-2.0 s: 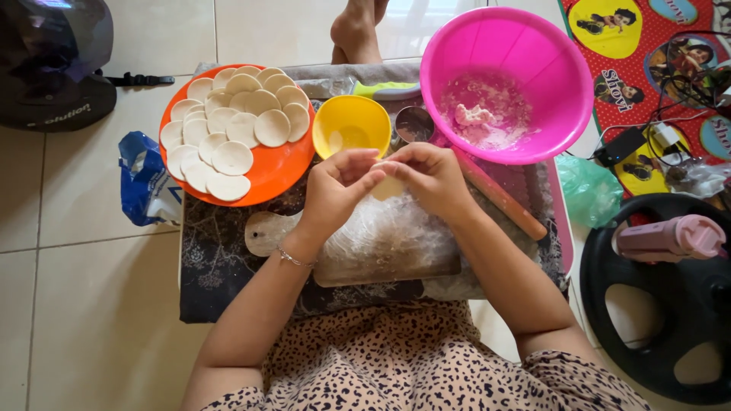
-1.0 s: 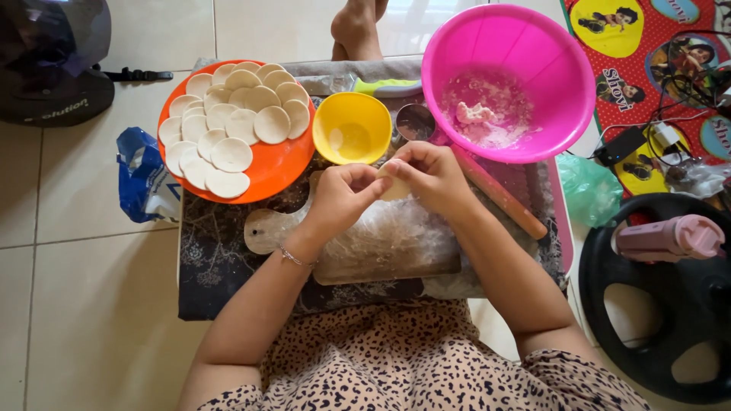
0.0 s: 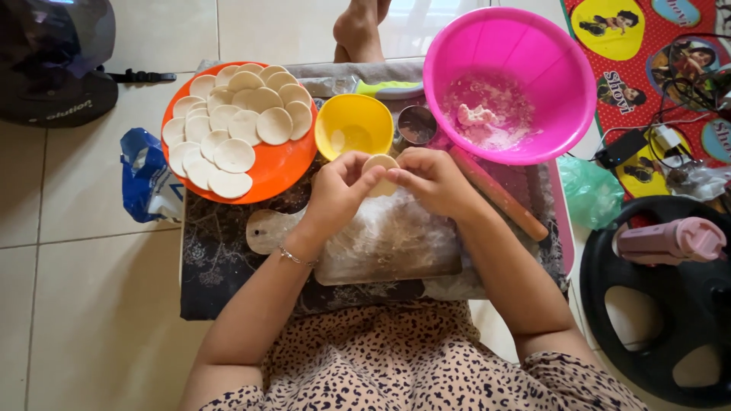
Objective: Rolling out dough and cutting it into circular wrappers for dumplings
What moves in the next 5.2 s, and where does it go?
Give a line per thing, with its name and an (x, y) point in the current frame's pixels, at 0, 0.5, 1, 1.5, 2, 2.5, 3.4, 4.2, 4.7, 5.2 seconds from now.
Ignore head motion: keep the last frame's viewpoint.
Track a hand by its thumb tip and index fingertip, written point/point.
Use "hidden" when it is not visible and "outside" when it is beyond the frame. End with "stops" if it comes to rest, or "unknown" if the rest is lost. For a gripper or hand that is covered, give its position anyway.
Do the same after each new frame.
small flat piece of dough: (380, 172) (384, 176) (387, 167) (392, 162) (394, 163) (395, 168) (386, 180) (387, 177) (390, 185) (393, 180)
left hand: (388, 170)/(382, 170) (379, 168)/(379, 177) (380, 167)/(378, 174) (385, 174)/(382, 174) (394, 184)/(385, 181) (394, 184)/(390, 174) (378, 170)/(374, 166) (384, 181)/(382, 175) (388, 189)/(386, 181) (384, 178)/(381, 174)

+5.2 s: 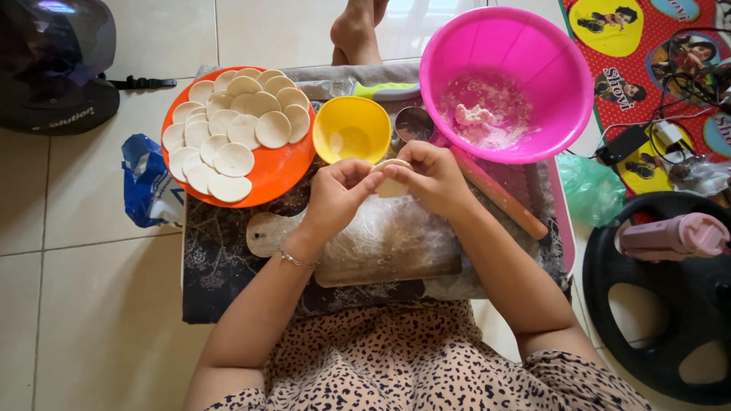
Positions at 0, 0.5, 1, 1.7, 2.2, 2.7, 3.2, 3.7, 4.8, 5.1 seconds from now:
small flat piece of dough: (391, 180) (385, 165) (383, 164) (381, 160) (385, 156) (382, 157) (382, 165) (380, 169) (384, 173) (386, 175)
left hand: (381, 179)/(378, 174) (377, 173)/(373, 173) (377, 171)/(375, 172) (391, 177)/(381, 170) (394, 180)/(384, 169) (385, 176)/(378, 174) (377, 173)/(374, 173) (383, 175)/(375, 168) (381, 175)/(376, 162) (379, 176)/(366, 160)

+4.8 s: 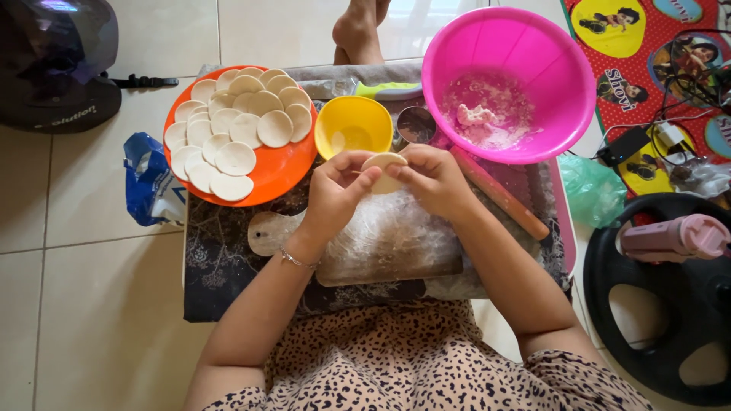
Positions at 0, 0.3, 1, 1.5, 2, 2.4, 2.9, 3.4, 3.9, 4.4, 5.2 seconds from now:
left hand: (382, 173)/(378, 160) (380, 174)/(368, 158) (391, 187)/(371, 156) (395, 186)/(381, 165) (386, 186)/(383, 177) (387, 181)/(382, 177) (388, 187)/(380, 178) (381, 177)/(374, 171) (375, 170)/(372, 170) (381, 176)/(374, 171) (375, 169)/(374, 163)

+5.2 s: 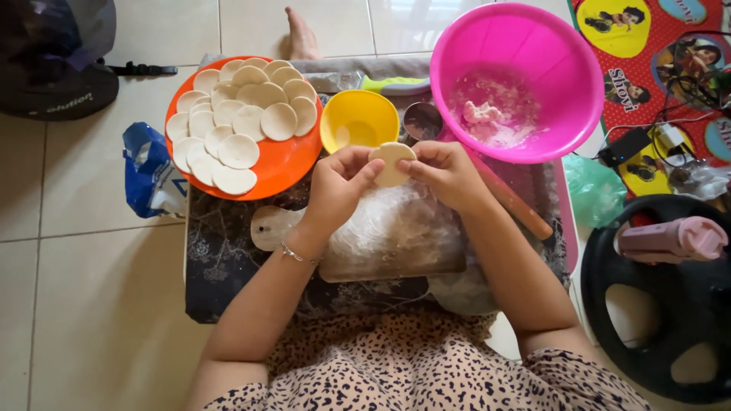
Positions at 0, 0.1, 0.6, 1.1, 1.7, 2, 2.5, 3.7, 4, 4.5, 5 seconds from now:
small flat piece of dough: (392, 163) (390, 167) (390, 167) (388, 166) (395, 167) (398, 163) (405, 194) (400, 206) (391, 215) stops
wooden rolling pin: (503, 190) (503, 190) (503, 190) (503, 190) (503, 190) (503, 190) (503, 190) (475, 173) (382, 215) (388, 209) (392, 230)
left hand: (381, 163)/(380, 157) (381, 165)/(379, 159) (394, 173)/(381, 152) (395, 178)/(384, 151) (394, 181)/(381, 151) (392, 179)/(378, 152) (395, 199)/(397, 180) (412, 241)/(401, 199) (372, 192)/(356, 160) (372, 169)/(344, 129) (374, 209)/(350, 166)
right hand: (400, 167)/(404, 170) (399, 164)/(401, 170) (400, 172)/(403, 167) (401, 172)/(405, 168) (403, 172)/(405, 167) (406, 167)/(409, 163) (435, 184)/(437, 174) (476, 198)/(482, 174) (407, 231)/(403, 211) (422, 173)/(434, 148) (423, 207)/(433, 172)

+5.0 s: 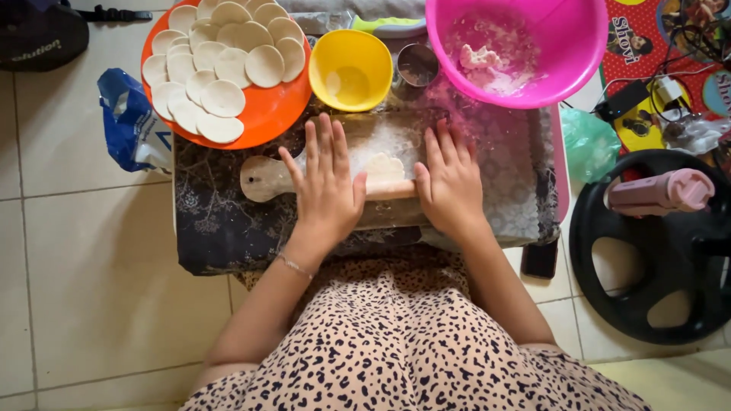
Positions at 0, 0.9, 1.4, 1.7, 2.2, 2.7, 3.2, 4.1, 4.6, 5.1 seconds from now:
small flat piece of dough: (383, 174) (383, 174) (383, 174) (383, 174) (383, 174) (383, 174) (383, 174) (383, 174) (404, 190) (412, 166)
wooden rolling pin: (383, 192) (383, 185) (378, 171) (378, 157) (379, 184) (380, 155) (380, 173) (449, 152) (511, 136) (408, 169)
left hand: (363, 170)/(337, 122) (340, 164)/(320, 114) (348, 138)/(314, 94) (351, 108)/(312, 58) (349, 172)/(324, 119) (348, 116)/(321, 60) (354, 153)/(327, 100) (366, 147)/(365, 123) (406, 170)/(398, 154) (387, 118)/(364, 80)
right hand: (416, 167)/(427, 130) (443, 156)/(449, 121) (422, 142)/(436, 102) (416, 120)/(439, 91) (419, 167)/(440, 130) (413, 117)/(444, 85) (412, 150)/(438, 111) (467, 184)/(470, 175) (521, 178)/(518, 168) (448, 184)/(449, 161)

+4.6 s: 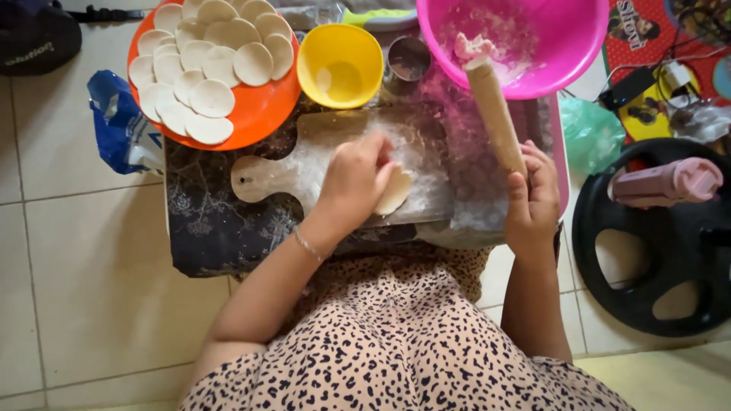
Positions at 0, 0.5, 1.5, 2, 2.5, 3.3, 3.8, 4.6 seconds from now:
small flat piece of dough: (395, 190) (402, 165) stops
wooden rolling pin: (500, 132) (397, 169) (394, 171) (398, 154) (399, 179) (398, 194) (493, 160) (423, 147)
left hand: (397, 168)/(388, 153) (376, 117)/(350, 78) (365, 144)/(340, 87) (383, 99)/(347, 49) (386, 158)/(364, 109) (392, 199)/(372, 148) (392, 158)/(383, 128) (360, 151)/(359, 143)
right hand: (512, 175)/(509, 164) (440, 181)/(441, 159) (432, 141)/(447, 105) (428, 111)/(444, 82) (422, 157)/(437, 114) (414, 201)/(432, 153) (507, 185)/(519, 166) (446, 166)/(454, 147)

